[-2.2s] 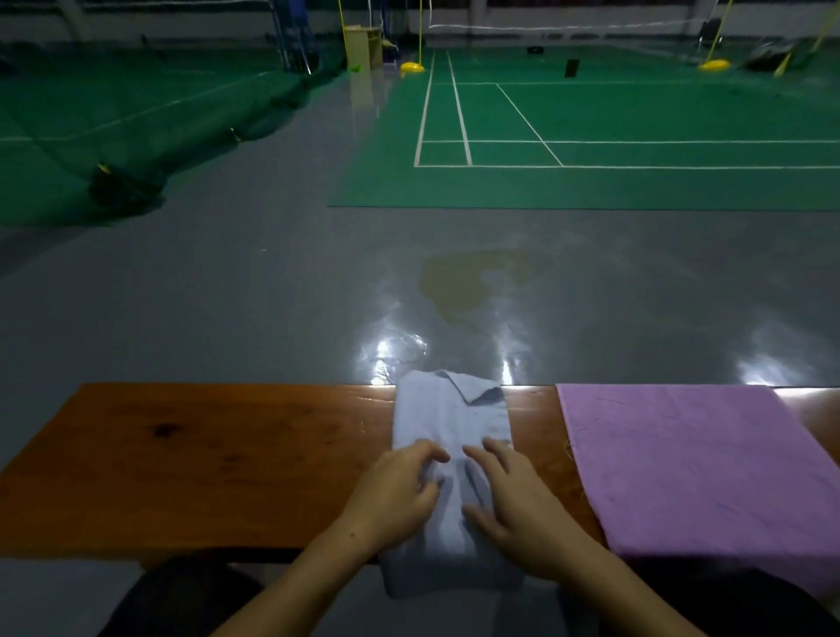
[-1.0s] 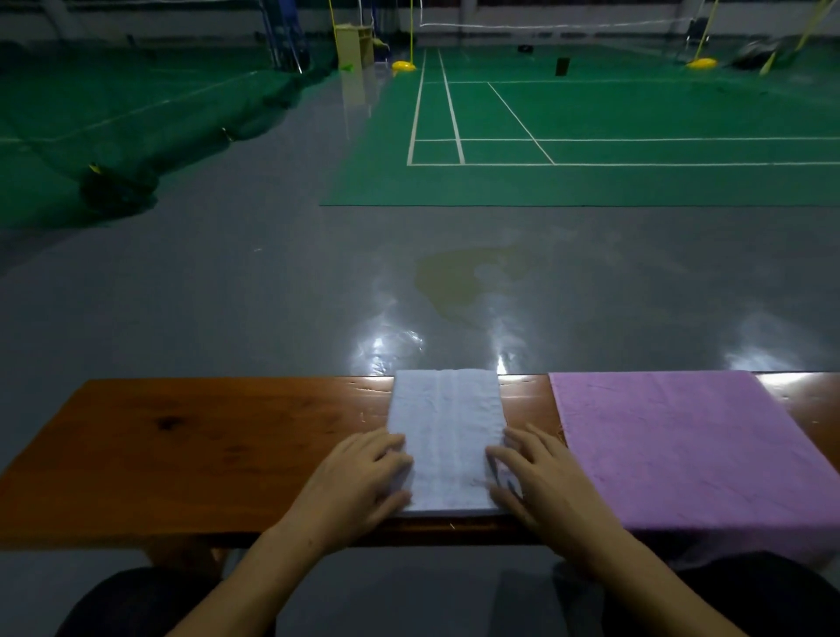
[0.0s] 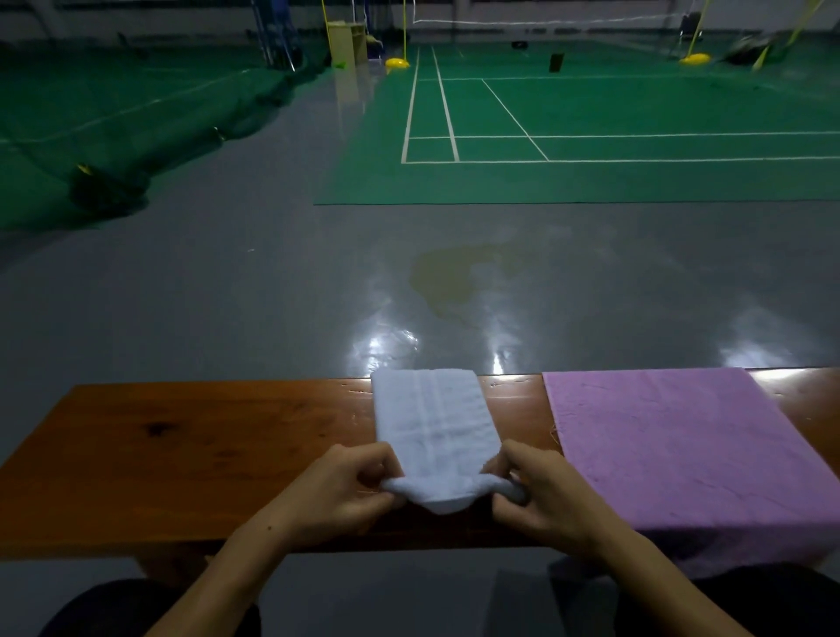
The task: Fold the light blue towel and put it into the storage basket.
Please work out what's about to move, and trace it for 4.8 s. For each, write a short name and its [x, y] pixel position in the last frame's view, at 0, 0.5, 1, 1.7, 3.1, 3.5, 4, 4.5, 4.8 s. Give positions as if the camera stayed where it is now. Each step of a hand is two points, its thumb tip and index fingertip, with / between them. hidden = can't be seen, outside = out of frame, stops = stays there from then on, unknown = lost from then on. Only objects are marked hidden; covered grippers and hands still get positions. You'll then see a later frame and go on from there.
light blue towel: [440, 441] [448, 462] [454, 459] [447, 439] [445, 440] [445, 436] [445, 423] [444, 457] [443, 461]
left hand: [401, 491]/[390, 490] [396, 501]/[409, 471] [410, 423]/[414, 424] [407, 383]/[394, 395] [401, 465]/[403, 444] [403, 500]/[408, 454] [395, 458]/[401, 442] [396, 431]/[378, 444] [387, 430]/[367, 440]
right hand: [494, 495]/[500, 487] [499, 486]/[492, 486] [486, 450]/[476, 426] [482, 383]/[486, 394] [486, 471]/[482, 438] [483, 495]/[476, 445] [497, 452]/[490, 440] [499, 435]/[514, 449] [489, 431]/[507, 427]

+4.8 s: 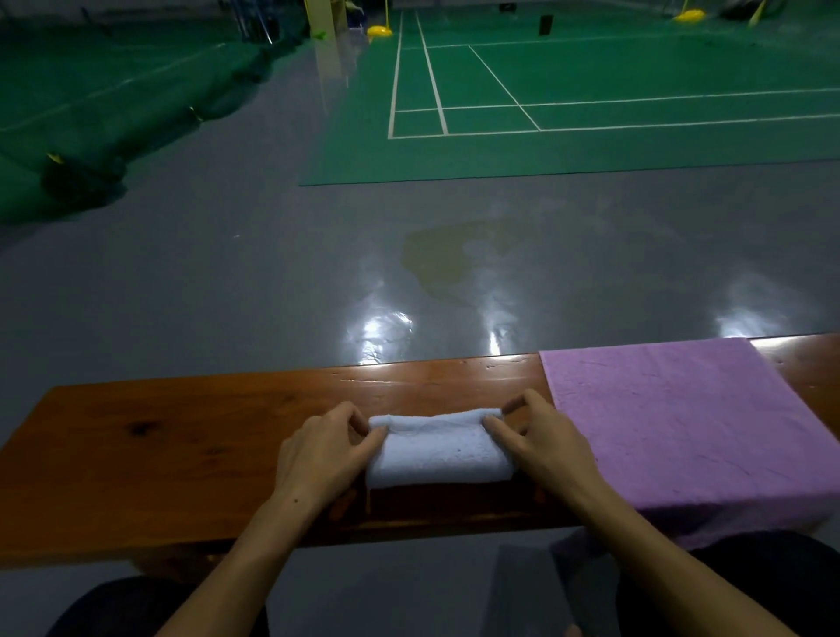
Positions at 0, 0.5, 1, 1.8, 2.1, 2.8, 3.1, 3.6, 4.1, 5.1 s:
light blue towel: [440, 449] [432, 447] [438, 457] [431, 440] [410, 418] [92, 482] outside outside outside outside
left hand: [381, 420]/[360, 431] [423, 439]/[419, 402] [400, 426]/[380, 422] [404, 406]/[393, 402] [378, 387]/[361, 388] [27, 433]/[14, 439] outside outside outside outside
right hand: [487, 416]/[505, 411] [428, 468]/[433, 418] [468, 442]/[478, 431] [440, 455]/[458, 445] [438, 443]/[448, 416] [224, 463]/[222, 440] outside outside outside outside

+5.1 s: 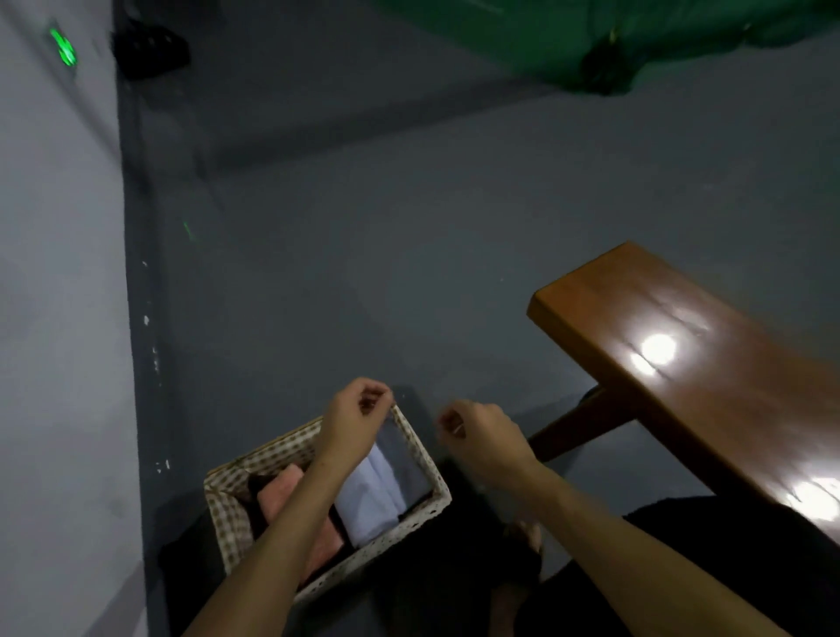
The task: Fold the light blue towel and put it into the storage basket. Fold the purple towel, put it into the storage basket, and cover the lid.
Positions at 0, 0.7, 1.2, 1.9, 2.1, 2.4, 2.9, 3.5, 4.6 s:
left hand: [388, 397]/[390, 397] outside outside outside outside outside outside outside outside
right hand: [441, 428]/[445, 422] outside outside outside outside outside outside outside unknown

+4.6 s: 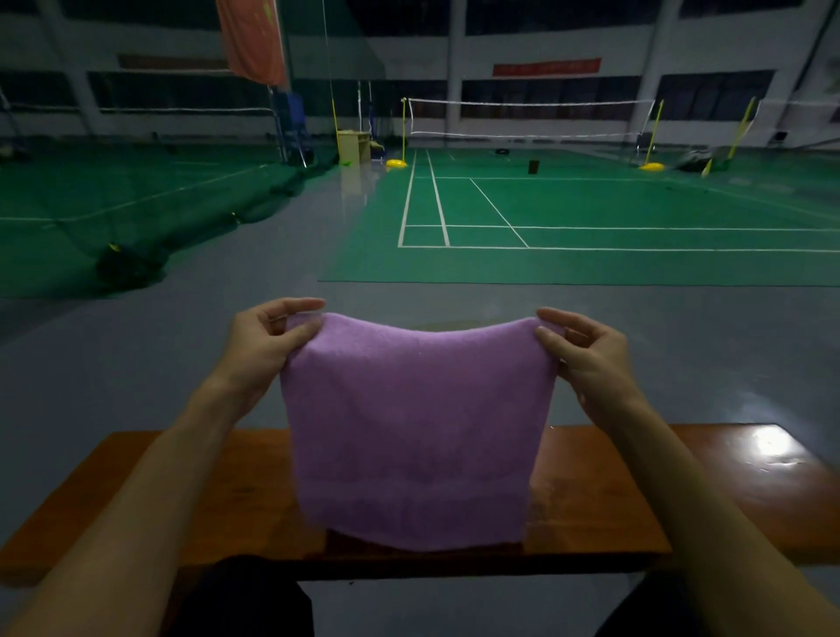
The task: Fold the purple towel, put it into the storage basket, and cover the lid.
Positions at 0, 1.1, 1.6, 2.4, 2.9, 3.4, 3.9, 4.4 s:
purple towel: [417, 431] [425, 378] [432, 449] [417, 495] [415, 496] [415, 496] [415, 496] [406, 493]
left hand: [321, 324]/[321, 305] [308, 284]/[301, 287] [279, 307]/[273, 326] [333, 395]/[330, 401] [372, 455]/[364, 437] [384, 473]/[361, 443] [463, 473]/[464, 466] [468, 472]/[493, 450]
right hand: [538, 334]/[541, 315] [547, 302]/[553, 305] [590, 332]/[591, 339] [491, 405]/[498, 408] [460, 443]/[464, 427] [481, 468]/[494, 451] [502, 491]/[514, 495] [474, 474]/[487, 463]

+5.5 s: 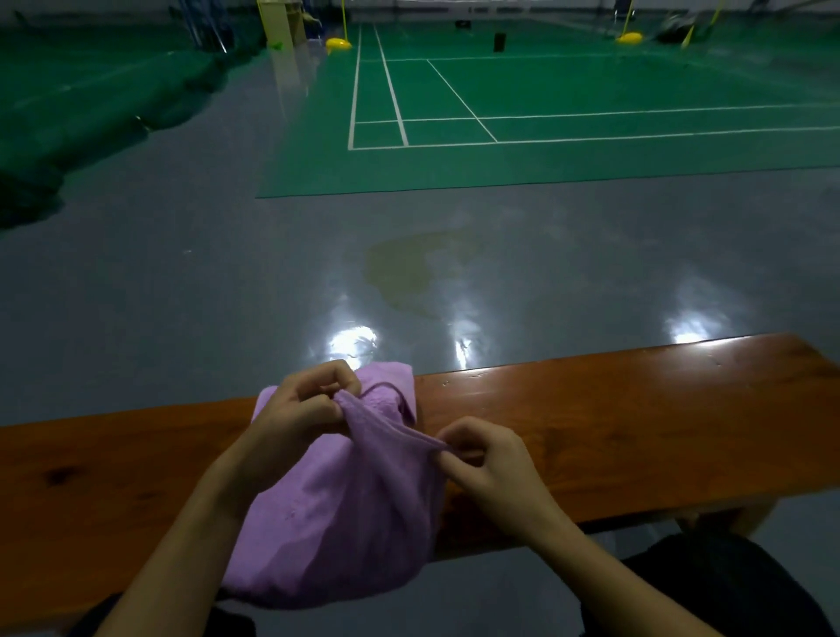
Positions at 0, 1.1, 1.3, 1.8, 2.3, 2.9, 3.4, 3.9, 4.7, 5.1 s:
purple towel: [344, 493] [347, 487] [348, 490] [378, 479] [381, 463] [399, 505] [395, 477] [394, 483] [387, 464] [387, 464]
left hand: [350, 416]/[354, 407] [329, 459]/[316, 454] [315, 432]/[302, 428] [285, 340]/[249, 316] [255, 311]/[230, 338] [326, 363]/[294, 378] [344, 358]/[324, 372] [336, 379]/[338, 382] [383, 469]/[366, 420] [361, 515]/[351, 475]
right hand: [434, 453]/[433, 447] [437, 428]/[429, 415] [438, 406]/[431, 399] [458, 331]/[452, 276] [503, 312]/[494, 295] [446, 348]/[449, 341] [420, 351]/[421, 342] [430, 372]/[428, 361] [393, 480]/[397, 439] [440, 489]/[437, 444]

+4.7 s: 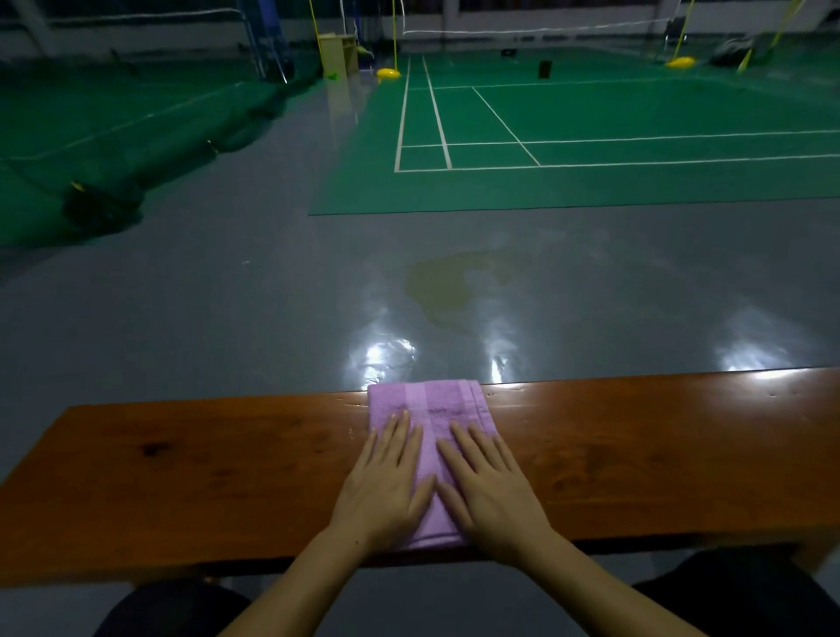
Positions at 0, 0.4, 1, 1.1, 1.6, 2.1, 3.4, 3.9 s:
purple towel: [432, 462] [432, 462] [438, 456] [437, 450] [437, 446] [451, 487] [448, 471] [447, 471]
left hand: [431, 468]/[415, 423] [411, 508]/[400, 472] [396, 529]/[388, 505] [395, 515]/[390, 499] [400, 495]/[387, 490] [389, 488]/[408, 468] [392, 406]/[386, 399] [440, 468]/[419, 417]
right hand: [439, 479]/[443, 442] [484, 491]/[482, 450] [476, 504]/[479, 479] [474, 492]/[482, 473] [477, 491]/[486, 485] [492, 477]/[496, 490] [504, 402]/[518, 397] [453, 470]/[464, 415]

